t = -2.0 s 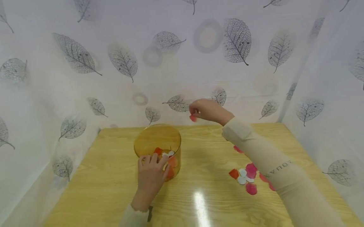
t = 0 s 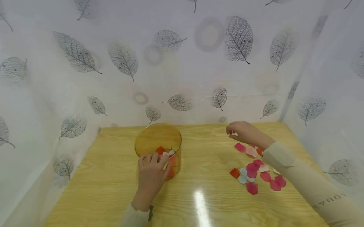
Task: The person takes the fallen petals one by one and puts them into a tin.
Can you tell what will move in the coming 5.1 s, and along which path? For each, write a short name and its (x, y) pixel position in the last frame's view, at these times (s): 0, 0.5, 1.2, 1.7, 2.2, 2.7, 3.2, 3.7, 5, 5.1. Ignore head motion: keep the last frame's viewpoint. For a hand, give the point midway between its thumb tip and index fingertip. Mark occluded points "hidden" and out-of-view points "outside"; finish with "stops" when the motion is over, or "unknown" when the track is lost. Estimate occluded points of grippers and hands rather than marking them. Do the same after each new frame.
light pink petal: (251, 152) (251, 152) (251, 153) (250, 138) (212, 118) (172, 125) (152, 141) hidden hidden hidden
right hand: (229, 137) (248, 153) (251, 154) (247, 141) (211, 121) (172, 125) (153, 140) (165, 138) (233, 169) (233, 170)

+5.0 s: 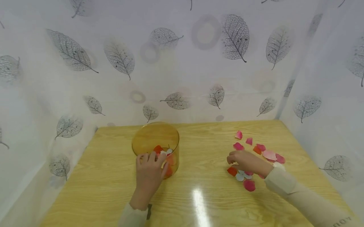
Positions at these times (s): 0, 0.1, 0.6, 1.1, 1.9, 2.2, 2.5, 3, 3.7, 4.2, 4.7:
red-orange petal: (232, 171) (232, 171) (231, 170) (228, 159) (179, 125) (168, 132) (167, 139) hidden hidden hidden hidden
right hand: (231, 167) (231, 168) (231, 169) (228, 159) (179, 126) (168, 131) (168, 138) (168, 140) (195, 138) (225, 154) (239, 169)

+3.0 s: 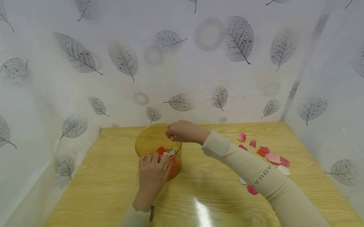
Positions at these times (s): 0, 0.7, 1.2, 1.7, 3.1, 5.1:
white flower-shaped petal cluster: (242, 181) (242, 181) (242, 181) (242, 181) (235, 166) (220, 149)
magenta petal: (253, 174) (253, 174) (253, 174) hidden (251, 169) (237, 162)
magenta petal: (252, 169) (252, 169) (252, 169) hidden (243, 169) (222, 157)
right hand: (172, 141) (198, 140) (228, 156) (242, 171) (236, 163) (220, 146)

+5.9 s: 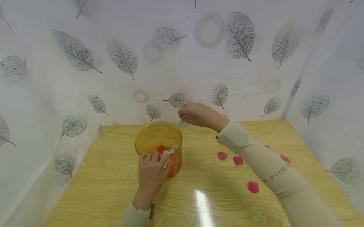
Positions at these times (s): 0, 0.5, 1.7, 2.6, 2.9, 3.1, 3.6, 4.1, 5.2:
white flower-shaped petal cluster: (183, 124) (160, 148) (167, 152) (167, 152) (167, 152) (167, 152) (167, 152) (167, 152) hidden
magenta petal: (238, 161) (238, 161) (238, 161) (238, 161) (238, 159) (239, 159) (236, 154) (208, 128) (164, 140)
right hand: (183, 121) (159, 143) (224, 142) (237, 161) (237, 161) (238, 162) (235, 157) (207, 133) (163, 140)

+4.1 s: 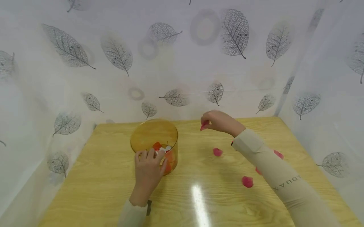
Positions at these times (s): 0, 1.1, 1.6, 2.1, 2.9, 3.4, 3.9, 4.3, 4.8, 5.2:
magenta petal: (204, 125) (160, 137) (159, 143) (159, 143) (159, 143) (159, 143) (159, 143) (159, 143) (159, 143) hidden
magenta petal: (217, 152) (217, 152) (217, 152) (217, 152) (217, 152) (217, 150) (217, 144) (195, 122) (159, 134) (156, 146)
right hand: (203, 130) (159, 138) (165, 135) (202, 138) (215, 152) (218, 154) (217, 146) (193, 128) (157, 137) (153, 145)

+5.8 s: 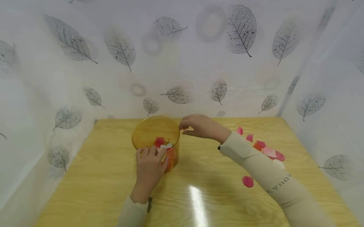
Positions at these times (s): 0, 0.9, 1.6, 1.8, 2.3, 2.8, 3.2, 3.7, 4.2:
deep pink petal: (239, 142) (239, 142) (237, 138) (238, 137) (229, 125) (177, 118) (161, 136) (161, 141) (161, 141)
right hand: (182, 133) (237, 143) (238, 140) (239, 140) (227, 128) (175, 120) (159, 136) (175, 131) (215, 133)

